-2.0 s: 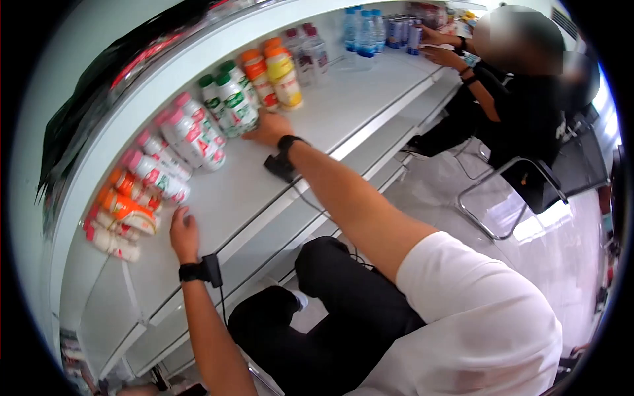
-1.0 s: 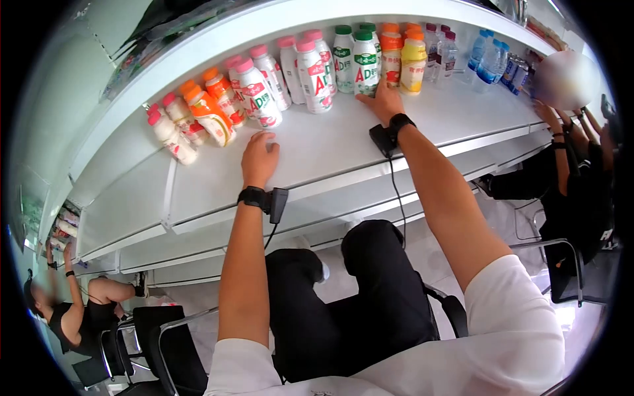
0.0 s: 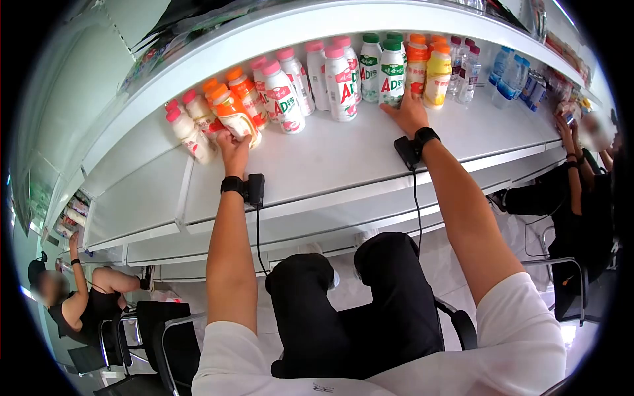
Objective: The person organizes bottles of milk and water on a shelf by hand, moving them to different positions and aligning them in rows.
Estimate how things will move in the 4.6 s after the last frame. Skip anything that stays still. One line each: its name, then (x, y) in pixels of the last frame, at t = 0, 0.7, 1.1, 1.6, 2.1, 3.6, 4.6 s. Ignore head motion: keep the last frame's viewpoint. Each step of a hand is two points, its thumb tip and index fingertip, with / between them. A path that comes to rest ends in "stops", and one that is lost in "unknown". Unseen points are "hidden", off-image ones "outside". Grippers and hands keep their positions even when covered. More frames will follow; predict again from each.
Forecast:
left hand: (249, 134)/(230, 128) (251, 136)/(232, 129) (245, 135)/(222, 132) (298, 132)/(277, 122) (303, 127)/(279, 127) (299, 128)/(279, 125) (285, 115)/(270, 111)
right hand: (383, 106)/(403, 97) (383, 106)/(403, 95) (384, 110)/(403, 98) (398, 90)/(417, 89) (340, 114)/(358, 108) (335, 115)/(356, 103) (339, 101)/(355, 94)

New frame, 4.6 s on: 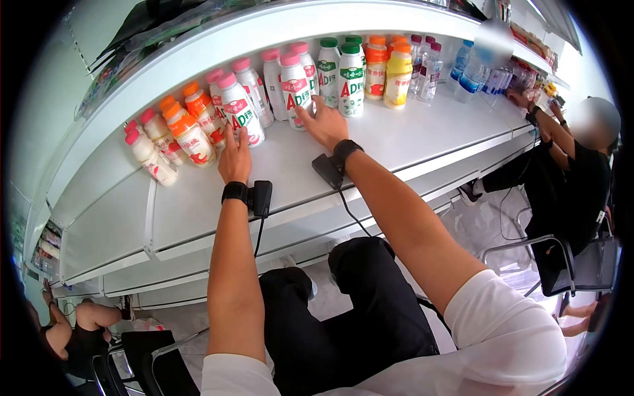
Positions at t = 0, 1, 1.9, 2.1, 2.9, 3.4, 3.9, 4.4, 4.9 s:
left hand: (243, 129)/(228, 125) (243, 123)/(232, 113) (234, 158)/(228, 149) (238, 170)/(237, 167) (345, 173)/(341, 170) (278, 161)/(272, 164) (245, 168)/(241, 173) stops
right hand: (298, 110)/(314, 102) (301, 113)/(316, 98) (305, 121)/(322, 105) (318, 127)/(322, 126) (326, 121)/(325, 124) (316, 139)/(316, 141) (346, 320)/(309, 309) (350, 394)/outside (353, 395)/(345, 393)

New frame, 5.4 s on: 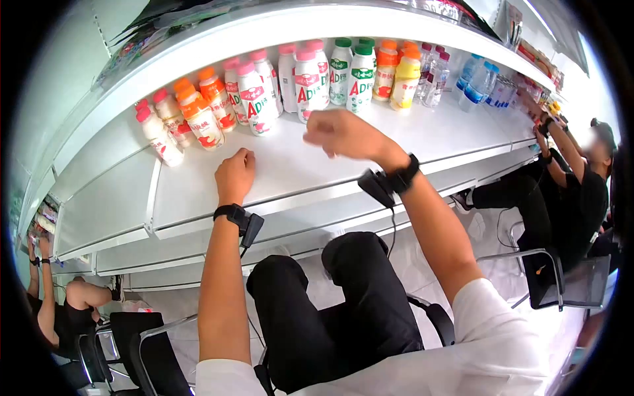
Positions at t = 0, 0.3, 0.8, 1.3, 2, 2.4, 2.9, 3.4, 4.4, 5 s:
left hand: (250, 154)/(248, 159) (254, 150)/(251, 154) (252, 153)/(248, 159) (100, 221)/(100, 185) outside outside outside (237, 95)/(245, 94) (210, 132)/(202, 138) (218, 135)/(196, 129)
right hand: (308, 139)/(317, 141) (317, 103)/(318, 111) (337, 107)/(343, 122) stops

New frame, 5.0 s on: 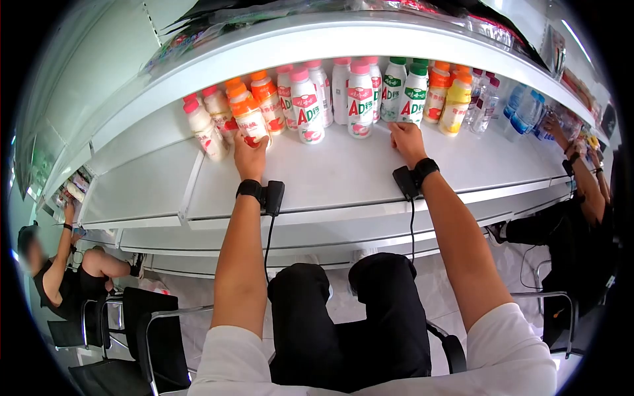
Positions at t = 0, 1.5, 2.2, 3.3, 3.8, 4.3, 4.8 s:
left hand: (265, 137)/(244, 128) (268, 134)/(248, 136) stops
right hand: (391, 124)/(392, 139) (401, 126)/(416, 119) (403, 127)/(416, 122) (399, 121)/(417, 126) (397, 123)/(417, 125) stops

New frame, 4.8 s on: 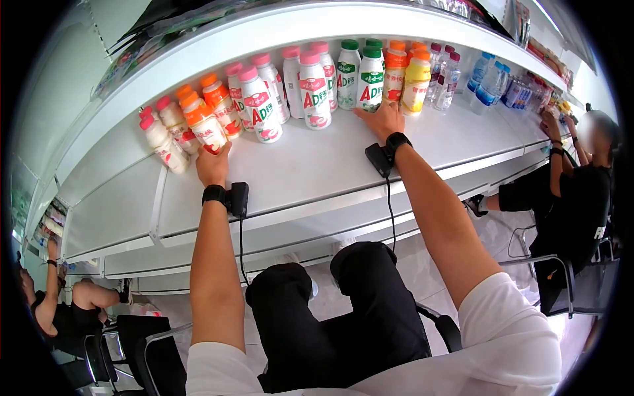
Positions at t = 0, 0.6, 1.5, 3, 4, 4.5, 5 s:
left hand: (229, 142)/(211, 147) (228, 143)/(210, 147) (228, 142)/(210, 146) (272, 133)/(254, 127) stops
right hand: (356, 112)/(380, 106) (356, 113)/(379, 109) (358, 111)/(378, 110) (313, 114)/(335, 105) (328, 116)/(342, 120) (405, 105)/(424, 96) (402, 99)/(415, 89)

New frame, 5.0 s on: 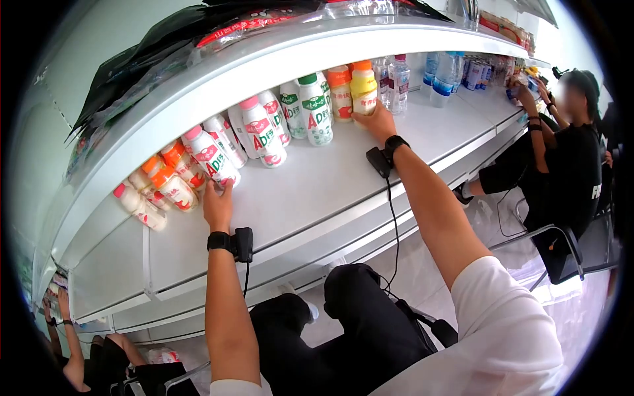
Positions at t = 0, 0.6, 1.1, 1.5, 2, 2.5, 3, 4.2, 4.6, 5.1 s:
right hand: (353, 116)/(365, 101) (352, 116)/(368, 101) (354, 122)/(374, 108) stops

